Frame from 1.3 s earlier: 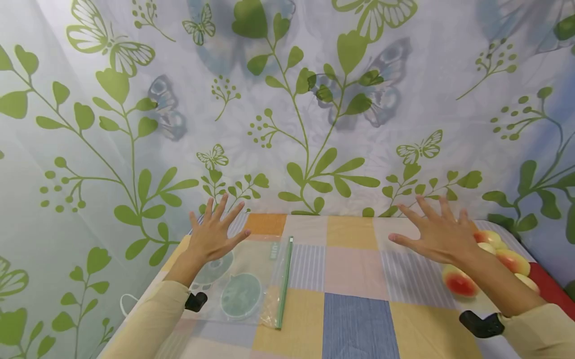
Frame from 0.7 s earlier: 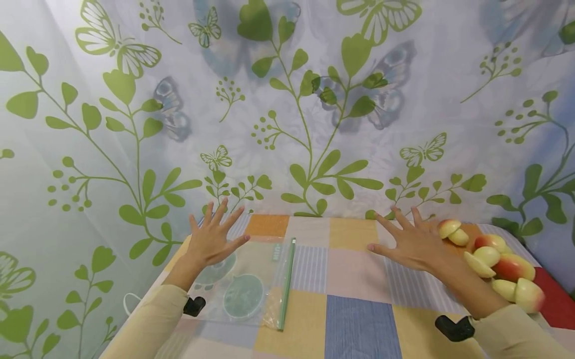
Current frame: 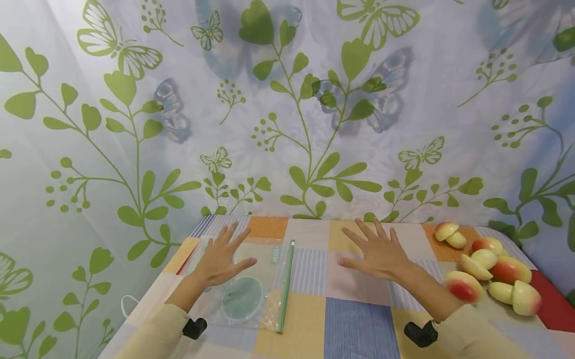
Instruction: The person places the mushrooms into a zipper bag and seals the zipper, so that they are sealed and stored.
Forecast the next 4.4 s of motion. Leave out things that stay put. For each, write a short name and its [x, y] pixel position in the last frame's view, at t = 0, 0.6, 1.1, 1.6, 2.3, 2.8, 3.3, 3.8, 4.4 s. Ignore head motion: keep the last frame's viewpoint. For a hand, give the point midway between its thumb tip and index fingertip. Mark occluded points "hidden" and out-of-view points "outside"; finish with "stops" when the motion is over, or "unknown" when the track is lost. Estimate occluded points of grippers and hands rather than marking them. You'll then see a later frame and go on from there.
left hand: [255, 245] [258, 272] [259, 283] [258, 284] [258, 284] [255, 284] [256, 290] [255, 290] [258, 285]
right hand: [347, 245] [329, 257] [315, 269] [297, 281] [288, 289] unknown

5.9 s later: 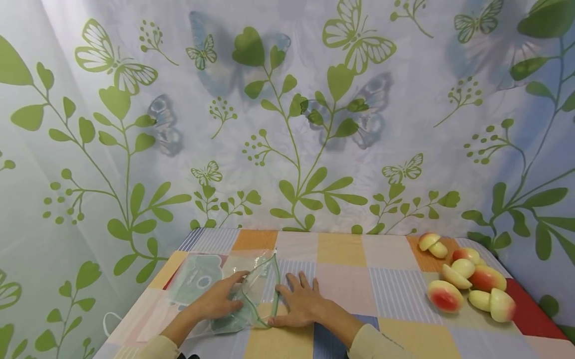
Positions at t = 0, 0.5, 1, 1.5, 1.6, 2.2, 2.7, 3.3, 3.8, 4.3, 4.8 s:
left hand: [249, 289] [251, 290] [259, 278] [262, 280] [263, 281] [262, 290] [264, 296] stops
right hand: [277, 303] [277, 304] [276, 304] [276, 303] [277, 303] [276, 304] [276, 303] [278, 303] [281, 296] [300, 288] [325, 283]

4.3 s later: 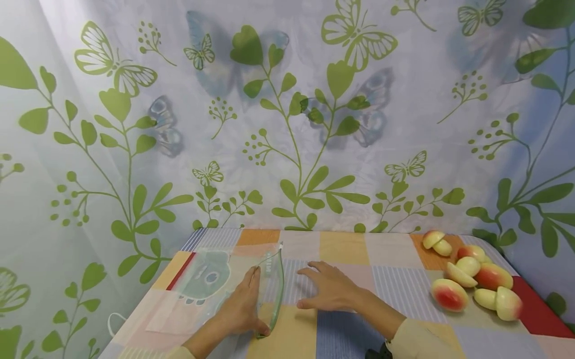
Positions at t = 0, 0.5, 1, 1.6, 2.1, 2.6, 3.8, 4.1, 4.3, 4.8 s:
yellow toy mushroom with red cap: [501, 303] [501, 303] [501, 303] [501, 303] [501, 303] [501, 303] [500, 308] [501, 306] [500, 300] [489, 282]
right hand: [302, 289] [327, 284] [356, 275] [400, 271] [436, 271] [474, 281] [498, 309] [505, 306] [501, 296] [493, 277]

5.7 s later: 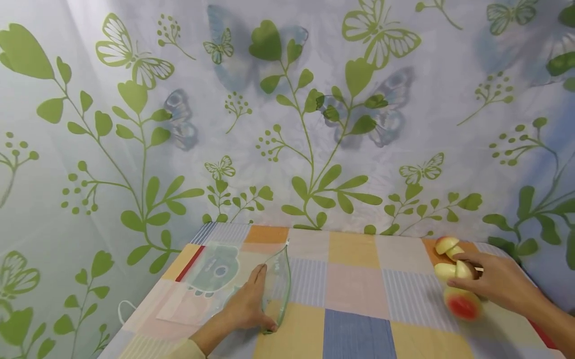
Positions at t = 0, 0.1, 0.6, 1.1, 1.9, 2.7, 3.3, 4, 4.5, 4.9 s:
yellow toy mushroom with red cap: [456, 271] [453, 270] [428, 268] [394, 265] [361, 265] [309, 262] [286, 262] [277, 276] [274, 271] [274, 269]
right hand: [456, 271] [453, 271] [427, 269] [393, 266] [360, 267] [310, 266] [286, 265] [276, 277] [274, 274] [277, 272]

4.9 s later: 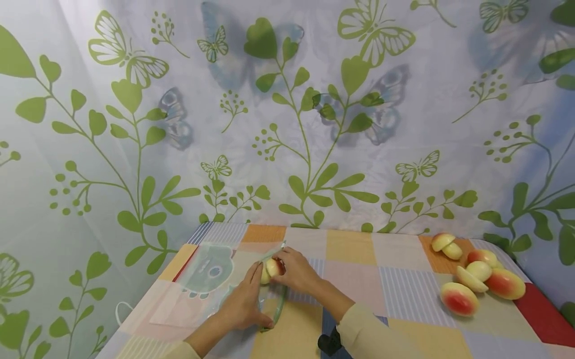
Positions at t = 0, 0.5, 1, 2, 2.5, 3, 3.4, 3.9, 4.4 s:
yellow toy mushroom with red cap: [272, 268] [271, 267] [271, 265] [254, 265] stops
right hand: [275, 271] [274, 269] [270, 269] [284, 268] [296, 264] [315, 258] [329, 259] [342, 261] [360, 263]

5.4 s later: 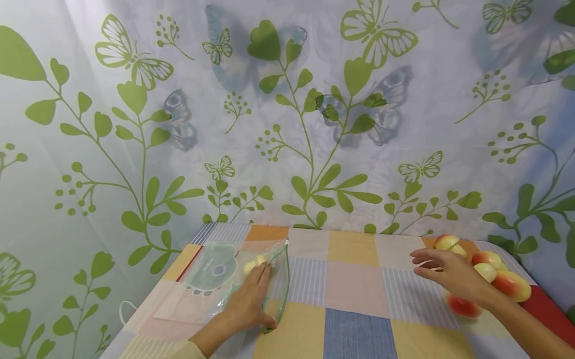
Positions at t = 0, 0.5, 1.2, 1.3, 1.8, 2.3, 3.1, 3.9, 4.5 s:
yellow toy mushroom with red cap: [463, 305] [463, 305] [463, 305] [463, 305] [453, 298] [449, 291] [429, 281] [403, 275] [378, 270]
right hand: [417, 264] [445, 267] [476, 292] [475, 295] [467, 300] [463, 295] [441, 283] [416, 277] [390, 273]

